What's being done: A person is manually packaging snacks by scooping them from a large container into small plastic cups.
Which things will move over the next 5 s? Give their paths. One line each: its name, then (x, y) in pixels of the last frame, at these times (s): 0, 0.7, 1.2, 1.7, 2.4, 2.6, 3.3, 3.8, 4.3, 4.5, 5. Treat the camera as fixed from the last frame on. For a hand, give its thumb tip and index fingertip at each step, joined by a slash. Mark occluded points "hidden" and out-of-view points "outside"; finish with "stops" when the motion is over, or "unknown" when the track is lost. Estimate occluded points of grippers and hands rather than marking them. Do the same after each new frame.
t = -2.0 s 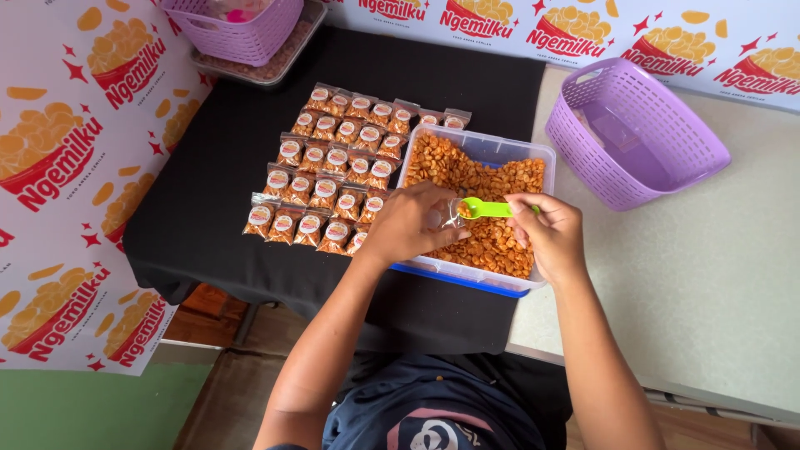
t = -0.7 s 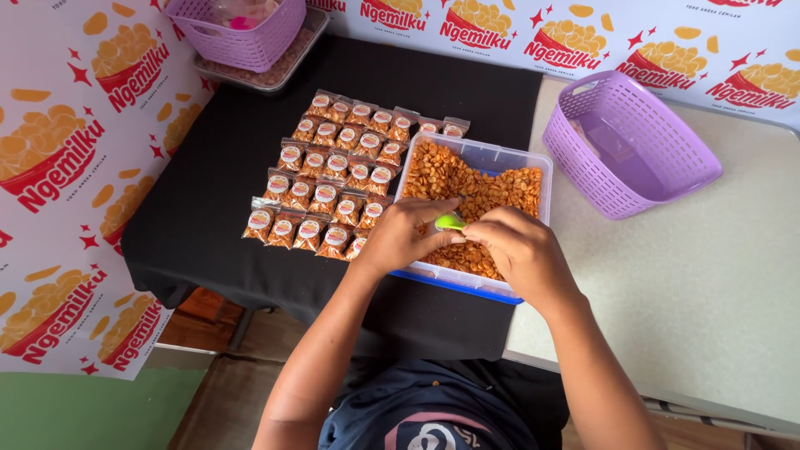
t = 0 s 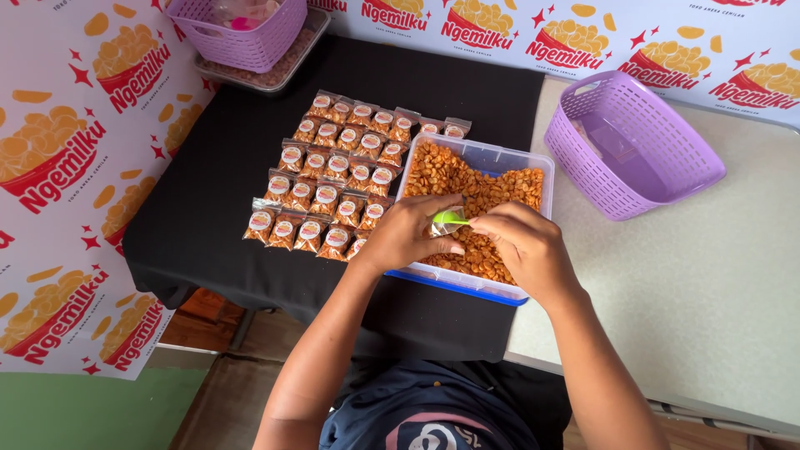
green plastic measuring spoon: (458, 221) (454, 233) (459, 226) (457, 226) (451, 229) (449, 230) (456, 230) (487, 224) (498, 215) (499, 216) (491, 227)
small clear plastic snack bag: (441, 225) (434, 234) (437, 226) (438, 227) (439, 233) (438, 234) (440, 234) (438, 226) (440, 215) (441, 214) (435, 208)
left hand: (460, 254)/(461, 200) (460, 255)/(461, 223) (461, 258)/(461, 203) (461, 252)/(466, 198) (464, 252)/(460, 227) (461, 252)/(458, 231) (459, 250)/(452, 231) (463, 253)/(452, 219) (465, 247)/(443, 199) (462, 243)/(443, 198) (459, 236)/(445, 200)
right hand: (484, 224)/(467, 226) (469, 241)/(455, 245) (483, 232)/(473, 232) (477, 232)/(467, 228) (472, 235)/(462, 232) (468, 235)/(455, 231) (483, 235)/(466, 231) (511, 222)/(506, 214) (521, 219)/(522, 207) (523, 218)/(524, 206) (509, 227)/(506, 218)

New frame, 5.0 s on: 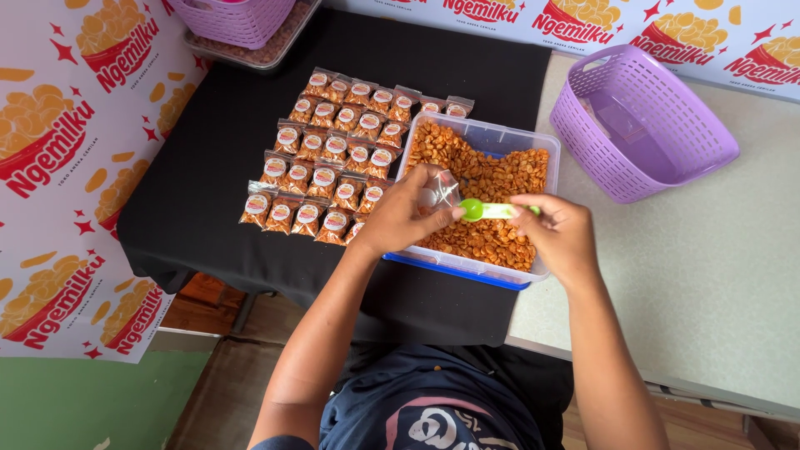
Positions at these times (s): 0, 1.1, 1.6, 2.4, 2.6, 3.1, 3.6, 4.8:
green plastic measuring spoon: (495, 211) (465, 222) (454, 233) (456, 234) (461, 229) (505, 190) (466, 199) (450, 206)
left hand: (462, 221)/(447, 184) (453, 203)/(446, 162) (454, 208)/(445, 158) (456, 209)/(446, 163) (454, 210)/(442, 165) (459, 213)/(449, 175) (464, 229)/(455, 179) (441, 218)/(458, 182)
right hand: (514, 211)/(511, 202) (476, 219)/(471, 213) (468, 227)/(463, 222) (470, 226)/(465, 222) (480, 217)/(475, 214) (535, 184)/(534, 176) (482, 196)/(477, 187) (472, 210)/(458, 199)

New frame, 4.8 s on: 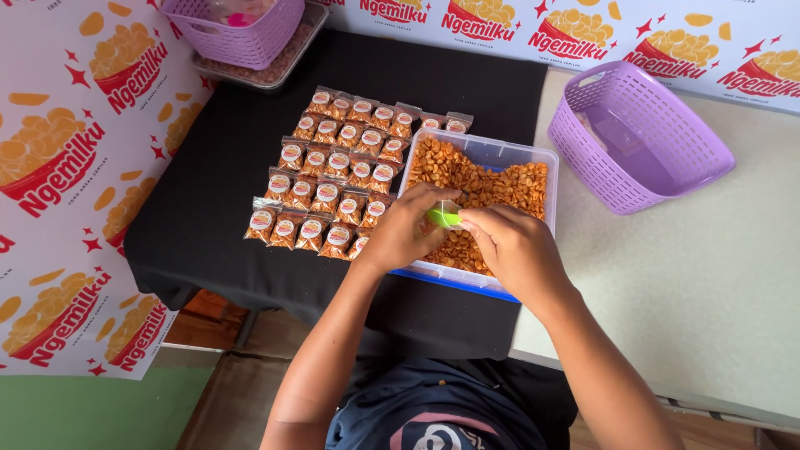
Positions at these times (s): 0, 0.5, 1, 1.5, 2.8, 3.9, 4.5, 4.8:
green plastic measuring spoon: (450, 219) (465, 215) (503, 210) (479, 222) (461, 230) (507, 195) (494, 200) (485, 205)
small clear plastic snack bag: (441, 216) (441, 213) (435, 199) (434, 197) (438, 202) (447, 207) stops
left hand: (442, 231)/(458, 195) (445, 232)/(456, 196) (451, 219)/(445, 174) (449, 219)/(440, 177) (452, 224)/(445, 175) (460, 227)/(453, 183) (463, 232)/(458, 186) (464, 234)/(459, 188)
right hand: (472, 223)/(458, 212) (490, 218)/(475, 209) (530, 208)/(525, 201) (495, 218)/(488, 214) (471, 224)/(468, 218) (537, 188)/(536, 183) (517, 193)/(516, 187) (507, 204)/(501, 196)

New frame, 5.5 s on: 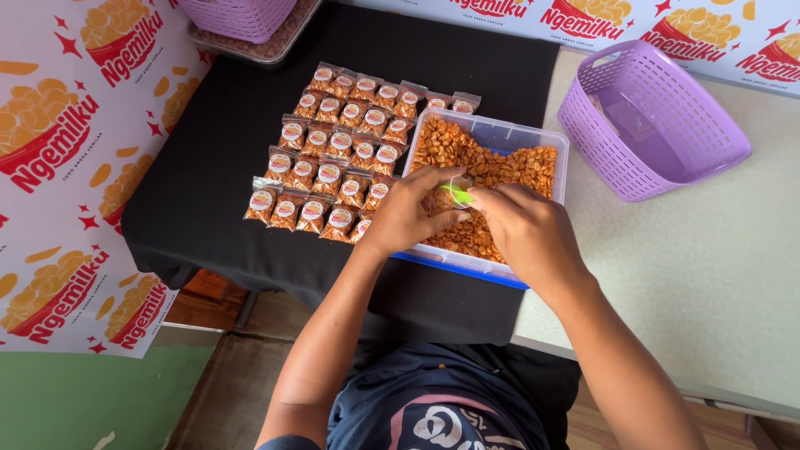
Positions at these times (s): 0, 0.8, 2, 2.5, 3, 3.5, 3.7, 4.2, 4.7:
green plastic measuring spoon: (462, 196) (469, 192) (467, 201) (458, 204) (456, 207) (459, 213) (456, 217) stops
small clear plastic snack bag: (448, 196) (449, 199) (448, 205) (445, 208) (444, 208) stops
left hand: (463, 216)/(465, 168) (464, 229)/(463, 185) (455, 224)/(461, 208) (459, 231)/(460, 214) (460, 234)/(459, 212) (459, 234)/(461, 211) (461, 234)/(457, 215) (459, 239)/(456, 215) (459, 242)/(453, 217)
right hand: (488, 202)/(466, 194) (496, 194)/(480, 189) (499, 197)/(482, 195) (483, 200)/(469, 197) (486, 202)/(467, 199) (489, 207)/(478, 214) (488, 210)/(473, 218) stops

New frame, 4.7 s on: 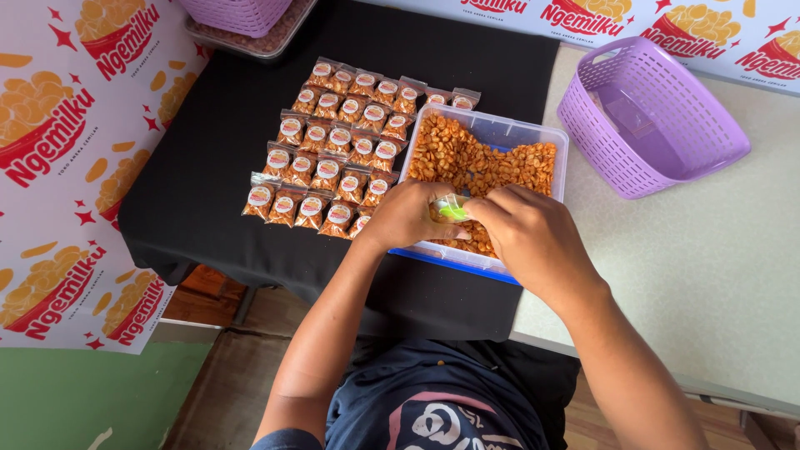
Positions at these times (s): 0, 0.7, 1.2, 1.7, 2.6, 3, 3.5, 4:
green plastic measuring spoon: (455, 214) (454, 219) (454, 217) (461, 209) (510, 185) (480, 225) (475, 235) (476, 240)
small clear plastic snack bag: (445, 210) (445, 214) (445, 213) (448, 203) (436, 177) (433, 186) (423, 182) (443, 197)
left hand: (458, 238)/(453, 212) (459, 239)/(456, 211) (459, 237)/(455, 208) (450, 225)/(457, 187) (458, 197)/(455, 162) (453, 205)/(449, 176) (448, 200)/(437, 167) (460, 223)/(446, 181)
right hand: (492, 209)/(469, 211) (486, 215)/(470, 220) (486, 214)/(472, 219) (494, 208)/(477, 210) (537, 187)/(534, 177) (497, 219)/(492, 212) (488, 227)/(480, 224) (490, 227)/(483, 226)

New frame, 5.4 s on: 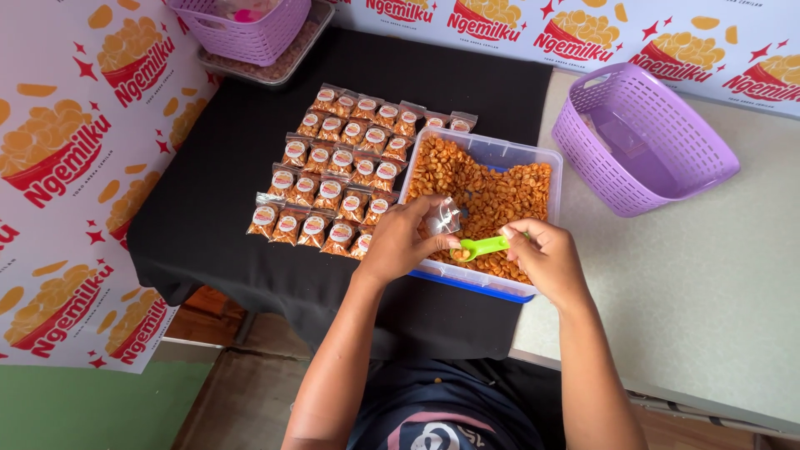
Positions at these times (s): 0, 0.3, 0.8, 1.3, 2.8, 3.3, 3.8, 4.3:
green plastic measuring spoon: (485, 245) (504, 226) (487, 213) (455, 220) (467, 253) stops
left hand: (459, 248)/(444, 204) (460, 248)/(445, 204) (462, 247)/(447, 204) (462, 246)/(448, 204) (450, 227)/(438, 201) (456, 233)/(441, 202) stops
right hand: (509, 230)/(502, 231) (536, 215)/(528, 211) (507, 209)/(503, 204) (470, 229)/(462, 222) (482, 249)/(476, 247) (481, 247)/(473, 246) stops

